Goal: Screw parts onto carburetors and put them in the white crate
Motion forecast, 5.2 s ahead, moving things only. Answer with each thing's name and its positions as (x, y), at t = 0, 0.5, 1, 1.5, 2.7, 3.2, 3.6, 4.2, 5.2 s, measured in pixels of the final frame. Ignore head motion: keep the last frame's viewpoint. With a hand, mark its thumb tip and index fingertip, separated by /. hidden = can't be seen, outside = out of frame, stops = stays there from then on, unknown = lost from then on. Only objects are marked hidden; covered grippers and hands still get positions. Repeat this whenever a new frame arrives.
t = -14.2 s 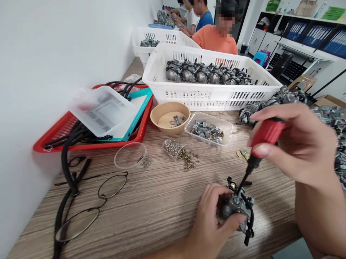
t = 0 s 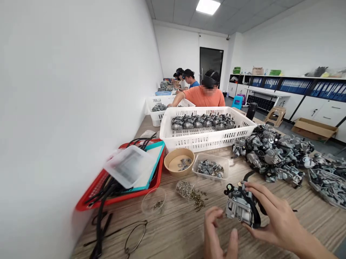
gray metal carburetor: (241, 205) (230, 220) (235, 227) (235, 229) (237, 229) (236, 228) (236, 228) (235, 229) (229, 227)
small silver metal bracket: hidden hidden hidden hidden hidden hidden hidden (226, 184) (230, 231)
left hand: (228, 227)/(222, 214) (227, 223)/(224, 216) (232, 240)/(233, 223) (232, 247)/(231, 227) (237, 245)/(232, 226) (234, 245)/(233, 226) (235, 245)/(233, 226) (240, 243)/(232, 228) (236, 246)/(229, 216)
right hand: (247, 215)/(245, 189) (232, 232)/(234, 206) (240, 181)/(240, 181) (207, 167)/(208, 161) (217, 162)/(217, 164) (216, 163)/(214, 165) (215, 162)/(212, 165) (233, 182)/(230, 184) (244, 232)/(235, 231)

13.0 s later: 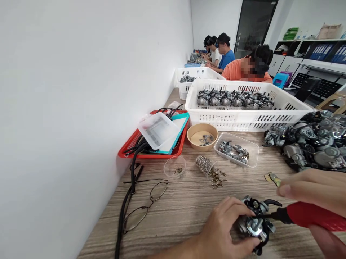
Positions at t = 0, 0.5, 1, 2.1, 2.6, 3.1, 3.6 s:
gray metal carburetor: (254, 222) (254, 222) (254, 222) (255, 223) (258, 230) (258, 228) (246, 214)
red-handled screwdriver: hidden hidden hidden (263, 169) (245, 166) (246, 168) (299, 173)
small silver metal bracket: (256, 227) (255, 226) (256, 227) (256, 229) (259, 237) (259, 232) (244, 203)
small brass screw: hidden hidden hidden (231, 193) (231, 191) (231, 192) (244, 197)
left hand: (261, 246)/(254, 216) (263, 245)/(254, 217) (264, 245)/(255, 219) (264, 245)/(257, 219) (266, 257)/(261, 227) (261, 247)/(259, 222) (241, 211)/(241, 201)

